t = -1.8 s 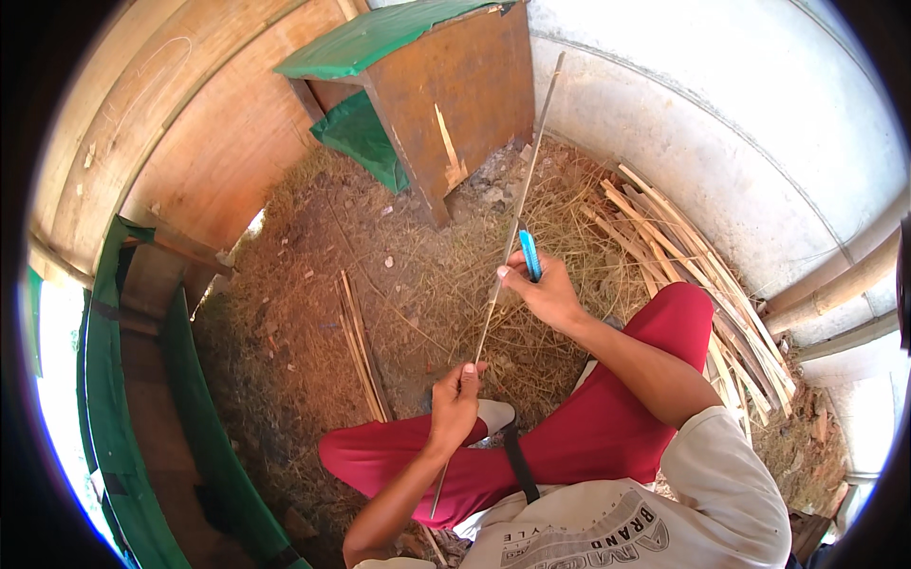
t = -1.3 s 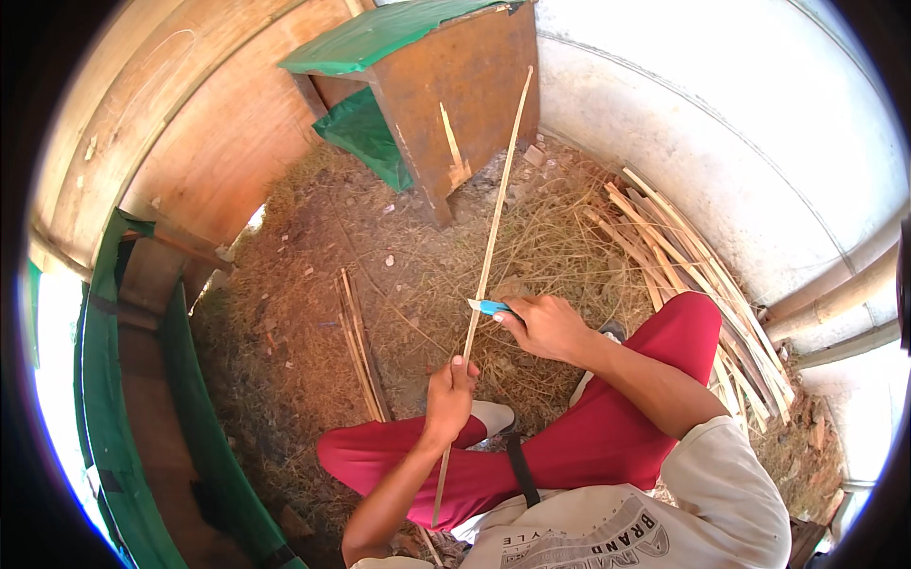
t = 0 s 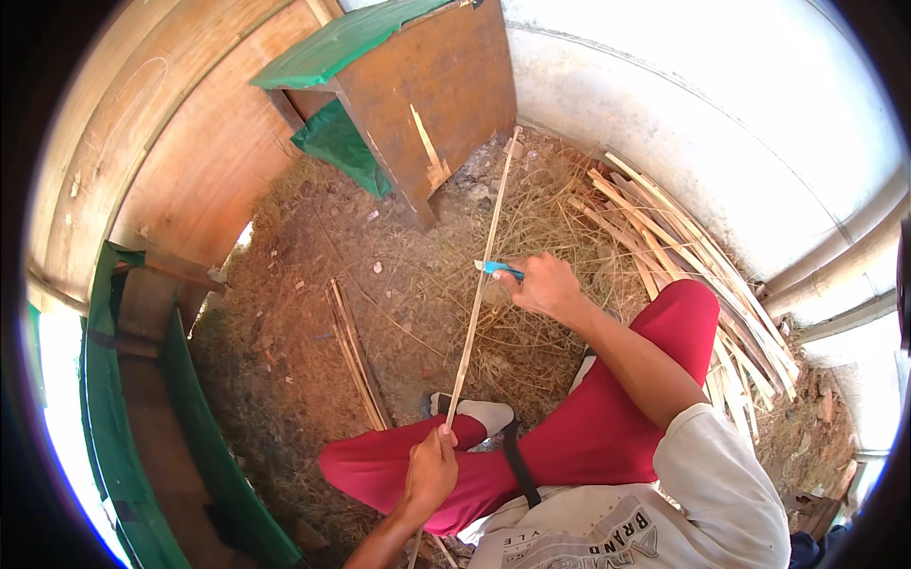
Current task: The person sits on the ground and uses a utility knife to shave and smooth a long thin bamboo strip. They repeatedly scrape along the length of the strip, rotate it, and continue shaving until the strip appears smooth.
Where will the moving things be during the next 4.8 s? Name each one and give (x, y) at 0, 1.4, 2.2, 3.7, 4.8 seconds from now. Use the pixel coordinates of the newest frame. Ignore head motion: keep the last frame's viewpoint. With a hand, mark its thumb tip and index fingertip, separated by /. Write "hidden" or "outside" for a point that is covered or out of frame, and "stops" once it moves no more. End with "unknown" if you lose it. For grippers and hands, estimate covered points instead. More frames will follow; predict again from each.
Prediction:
long thin bamboo strip: (471, 330) (485, 355) (461, 342) (466, 360) (493, 365)
blue utility knife: (498, 269) (559, 155) (487, 339) (491, 309) (535, 232)
left hand: (446, 428)/(451, 445) (412, 516)/(423, 524) (437, 419)/(458, 430) (448, 449)/(460, 465) (435, 511)/(448, 518)
right hand: (505, 273)/(520, 277) (548, 166)/(566, 169) (485, 344)/(494, 337) (496, 310)/(511, 306) (529, 237)/(550, 245)

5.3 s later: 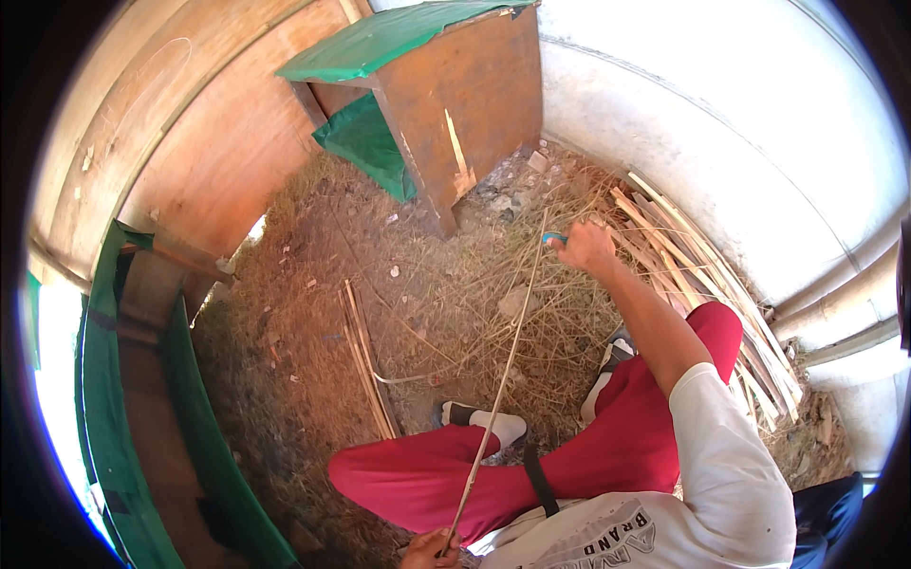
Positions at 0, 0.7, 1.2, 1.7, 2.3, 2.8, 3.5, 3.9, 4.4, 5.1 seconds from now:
long thin bamboo strip: (505, 377) (463, 368) (495, 363) (507, 331) (531, 321) (546, 285) (541, 296) (494, 294) (487, 324) (477, 334)
blue utility knife: (554, 238) (594, 210) (587, 248) (563, 275) (568, 252) (581, 235) (580, 228) (514, 313) (506, 339) (498, 331)
left hand: (443, 524)/(455, 532) (425, 516)/(430, 520) (423, 505)/(426, 505) (462, 487)/(448, 479) (494, 440)/(479, 430) (503, 410)/(477, 390) (480, 414)/(489, 430) (468, 389)/(487, 409) (470, 392)/(485, 414) (465, 392)/(479, 412)
right hand: (551, 244)/(569, 247) (590, 221)/(613, 217) (585, 250)/(590, 263) (542, 279)/(548, 298) (537, 254)/(541, 267) (548, 236)/(551, 247) (572, 213)/(553, 211) (518, 322)/(519, 311) (513, 348)/(520, 331) (499, 340)/(509, 329)

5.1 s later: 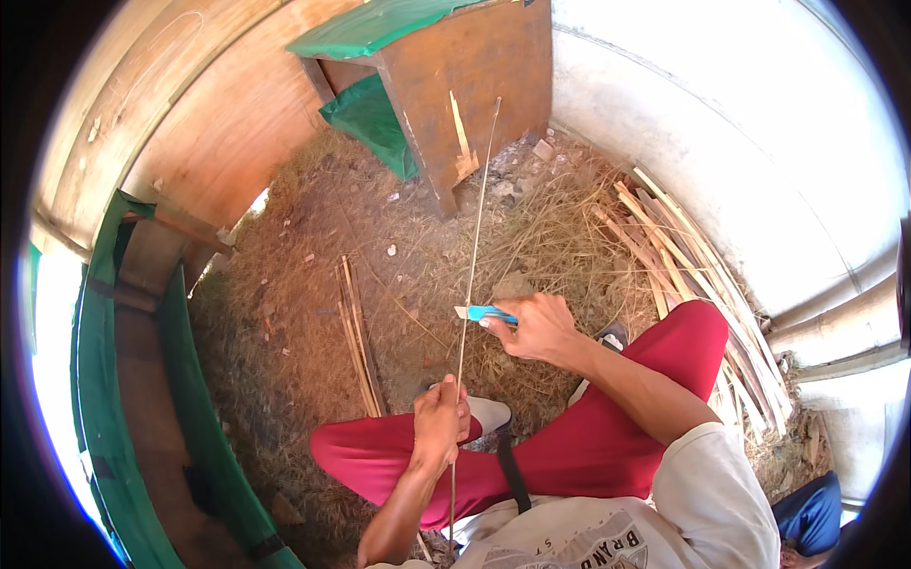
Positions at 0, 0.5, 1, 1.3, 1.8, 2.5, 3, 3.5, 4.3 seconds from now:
long thin bamboo strip: (465, 316) (486, 305) (471, 276) (480, 285) (502, 318) (486, 301) (479, 300) (495, 312) (498, 332)
blue utility knife: (487, 314) (554, 219) (499, 312) (495, 320) (564, 223) (506, 314) (497, 321) (533, 258) (558, 208)
left hand: (449, 373)/(461, 395) (437, 402)/(449, 430) (434, 381)/(449, 404) (449, 381)/(464, 406) (445, 410)/(457, 438) (452, 384)/(470, 411) (460, 385)/(469, 398) (465, 404)/(469, 413) (428, 494)/(434, 499)
right hand: (487, 323)/(498, 313) (548, 234)/(556, 239) (494, 321)/(495, 305) (490, 331)/(501, 319) (548, 239)/(558, 246) (503, 325)/(516, 321) (494, 332)/(511, 322) (527, 266)/(540, 265) (552, 213)/(566, 221)

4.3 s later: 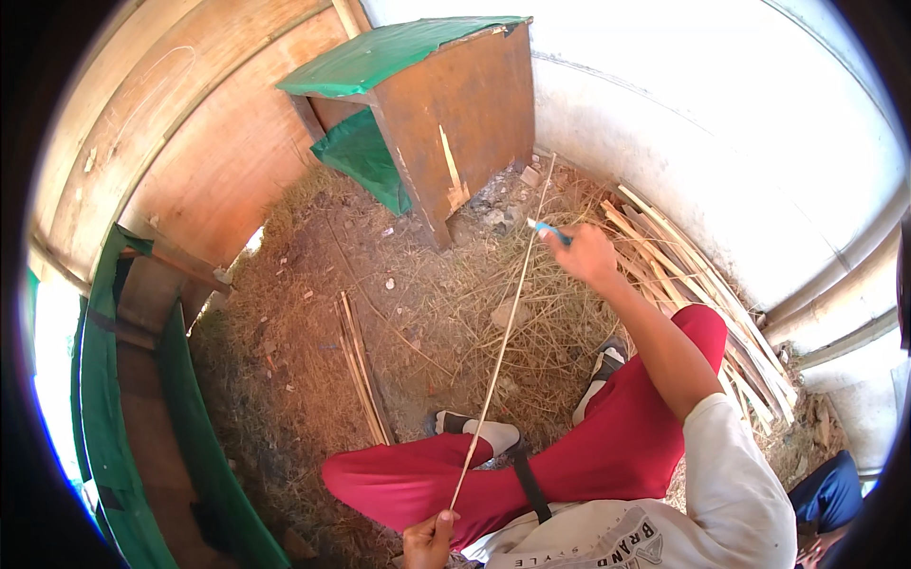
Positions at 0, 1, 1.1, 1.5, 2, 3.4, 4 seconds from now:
long thin bamboo strip: (501, 356) (469, 361) (466, 361) (452, 363) (484, 340) (495, 353) (524, 372)
blue utility knife: (549, 232) (558, 210) (567, 229) (537, 268) (507, 347) (513, 323) (568, 245)
right hand: (544, 237)/(558, 244) (548, 214)/(575, 231) (556, 227)/(587, 243) (526, 272)/(557, 280) (502, 355)/(518, 353) (511, 333)/(520, 323) (559, 249)/(574, 258)

